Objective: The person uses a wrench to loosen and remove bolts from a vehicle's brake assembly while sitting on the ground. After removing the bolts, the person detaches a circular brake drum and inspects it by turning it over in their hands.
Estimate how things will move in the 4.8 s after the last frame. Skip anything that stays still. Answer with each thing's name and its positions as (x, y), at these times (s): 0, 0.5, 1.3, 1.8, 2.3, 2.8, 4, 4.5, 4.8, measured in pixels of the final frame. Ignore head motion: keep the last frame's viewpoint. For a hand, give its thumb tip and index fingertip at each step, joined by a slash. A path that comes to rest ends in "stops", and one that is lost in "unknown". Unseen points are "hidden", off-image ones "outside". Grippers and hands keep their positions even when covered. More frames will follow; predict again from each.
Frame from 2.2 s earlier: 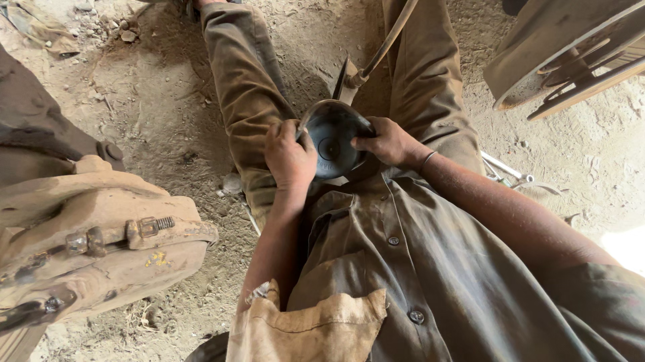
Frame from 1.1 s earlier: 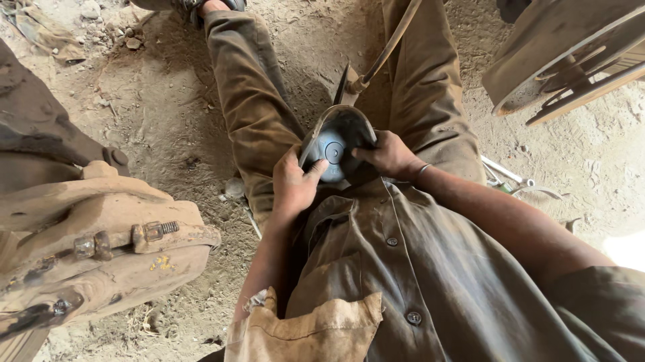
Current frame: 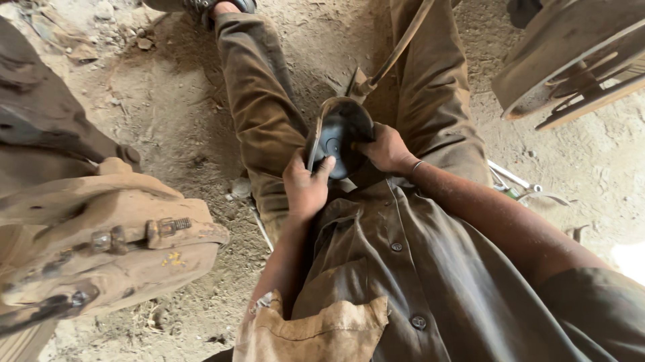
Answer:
dark rubber brake diaphragm cup: (339, 140) (320, 146) (340, 141) (332, 142) (331, 143) (326, 142) (328, 130) (308, 130) (315, 129)
left hand: (331, 156)/(320, 160) (297, 160)/(296, 155) (340, 167)/(332, 158) (329, 166)/(321, 159) (329, 161)/(323, 154) (329, 161)/(317, 154) (333, 153)/(319, 148) (321, 147)/(318, 133) (304, 143)/(296, 141)
right hand: (352, 145)/(359, 136) (357, 143)/(343, 144) (363, 133)/(359, 131) (355, 153)/(356, 150) (357, 148)/(350, 146) (353, 151)/(353, 141) (350, 152)/(353, 142) (357, 152)/(360, 134) (365, 147)/(371, 138)

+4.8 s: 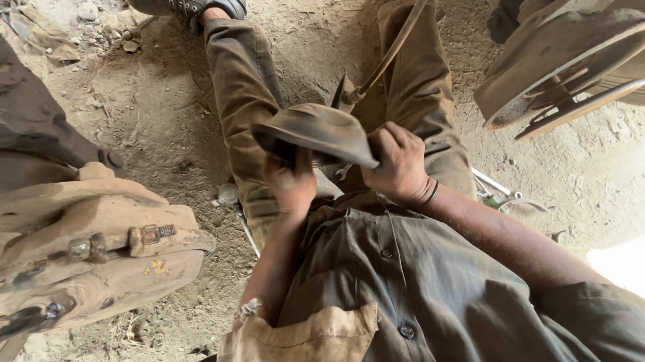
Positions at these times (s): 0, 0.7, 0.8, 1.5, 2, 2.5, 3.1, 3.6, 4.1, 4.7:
dark rubber brake diaphragm cup: (314, 135) (334, 139) (320, 137) (343, 148) (355, 161) (324, 140) (317, 170) (319, 175) (323, 163) (346, 146)
left hand: (302, 148)/(294, 146) (295, 151)/(318, 128) (301, 140)/(307, 120) (305, 154)/(331, 152) (335, 180)/(353, 176) (339, 163)/(339, 167) (348, 174)/(354, 170) (346, 178)/(352, 171) (343, 158)/(348, 164) (406, 205)/(376, 157)
right hand: (363, 154)/(369, 145) (372, 161)/(370, 144) (366, 177)/(367, 148) (361, 125)/(345, 136) (354, 151)/(344, 134) (352, 175)/(349, 134) (358, 160)/(340, 163) (362, 167)/(347, 176) (378, 192)/(341, 162) (424, 141)/(359, 137)

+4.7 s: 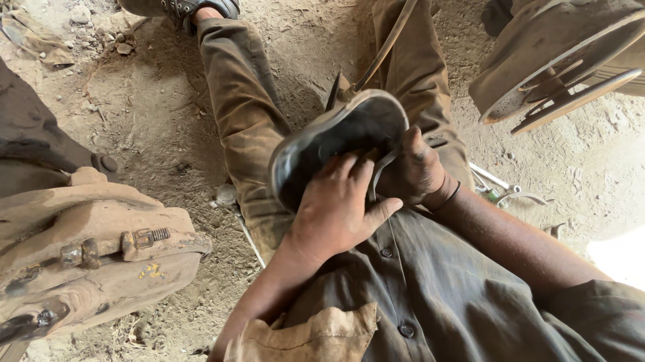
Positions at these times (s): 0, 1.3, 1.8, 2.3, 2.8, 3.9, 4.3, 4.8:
dark rubber brake diaphragm cup: (338, 146) (349, 148) (355, 153) (348, 180) (352, 169) (360, 155) (372, 158) (358, 159)
left hand: (400, 204)/(368, 156) (298, 109)/(302, 81) (313, 110)/(319, 84) (301, 134)/(343, 110) (300, 140)/(342, 112) (377, 175)/(348, 91) (404, 187)/(359, 104) (365, 167)/(357, 100)
right hand: (415, 138)/(351, 136) (392, 179)/(361, 178) (385, 174)/(367, 175) (362, 168)/(346, 161) (356, 151)/(350, 155) (366, 163)/(351, 149) (364, 155)/(359, 149) (368, 157)/(357, 146)

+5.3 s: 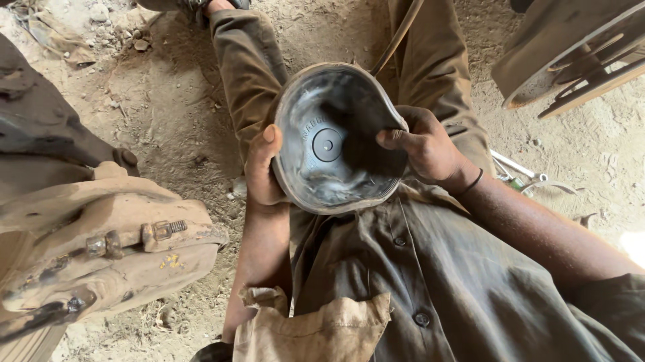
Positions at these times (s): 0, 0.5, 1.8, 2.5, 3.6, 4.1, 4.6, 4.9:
dark rubber brake diaphragm cup: (338, 139) (345, 122) (331, 132) (311, 135) (356, 157) (367, 173) (346, 151) (340, 153)
left hand: (266, 128)/(309, 102) (284, 116)/(288, 126) (298, 123)/(284, 124) (277, 120)/(270, 121) (318, 160)/(338, 153) (348, 185)/(364, 178) (329, 156)/(331, 141) (322, 157)/(320, 148)
right hand: (383, 137)/(372, 129) (396, 119)/(397, 123) (385, 156)/(382, 111) (383, 145)/(370, 118) (407, 114)/(379, 114) (377, 110)/(364, 129) (382, 98)/(363, 107) (370, 156)/(363, 123)

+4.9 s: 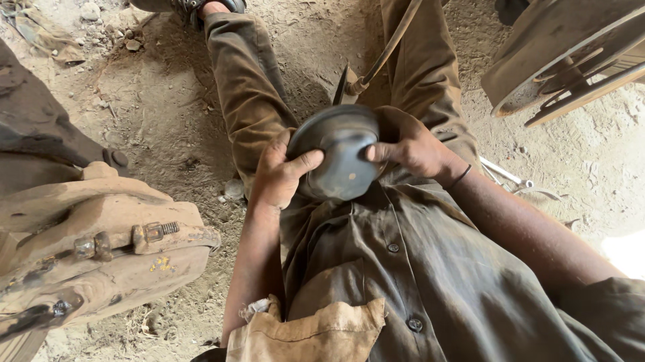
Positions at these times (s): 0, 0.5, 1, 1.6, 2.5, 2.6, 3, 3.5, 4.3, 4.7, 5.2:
dark rubber brake diaphragm cup: (337, 153) (342, 157) (337, 159) (341, 161) (343, 132) (337, 134) (343, 139) (351, 136) (354, 134) (361, 129) (359, 134)
left hand: (320, 156)/(317, 148) (339, 164)/(325, 151) (321, 156)/(316, 149) (333, 163)/(317, 152) (325, 165)/(319, 150) (321, 163)/(315, 146) (328, 159)/(314, 142) (343, 149)/(318, 144) (309, 141)/(309, 149) (312, 148)/(314, 162) (303, 155)/(313, 151)
right hand: (367, 156)/(360, 123) (361, 164)/(373, 141) (364, 159)/(358, 130) (350, 177)/(373, 140) (369, 124)/(366, 117) (372, 134)/(359, 121) (375, 163)/(374, 130) (373, 152)/(389, 128) (390, 121)/(392, 123) (409, 101)/(397, 105) (408, 114)/(383, 115)

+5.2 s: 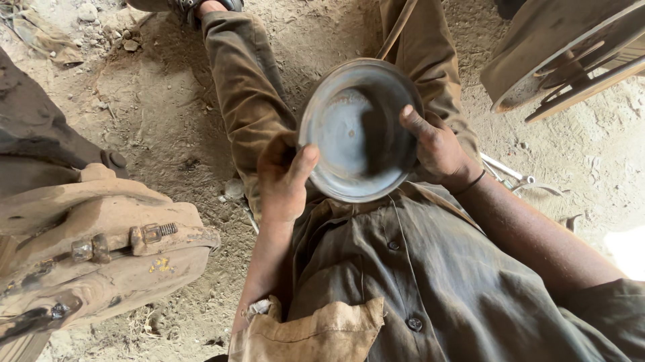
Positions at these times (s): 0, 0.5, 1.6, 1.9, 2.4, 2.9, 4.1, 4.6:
dark rubber brake diaphragm cup: (360, 131) (379, 133) (317, 127) (319, 125) (319, 141) (330, 158) (312, 140) (321, 136)
left hand: (303, 152)/(313, 148) (310, 119)/(329, 118) (308, 154)/(322, 153) (307, 149)/(319, 154) (305, 149)/(319, 153) (339, 160)/(343, 151) (327, 164)/(331, 151) (353, 183)/(341, 150)
right hand: (409, 110)/(383, 111) (388, 140)/(354, 153) (341, 83)/(318, 109) (345, 87)/(317, 104) (334, 105)/(316, 132) (338, 154)/(324, 160) (335, 119)/(321, 139) (360, 118)/(320, 144)

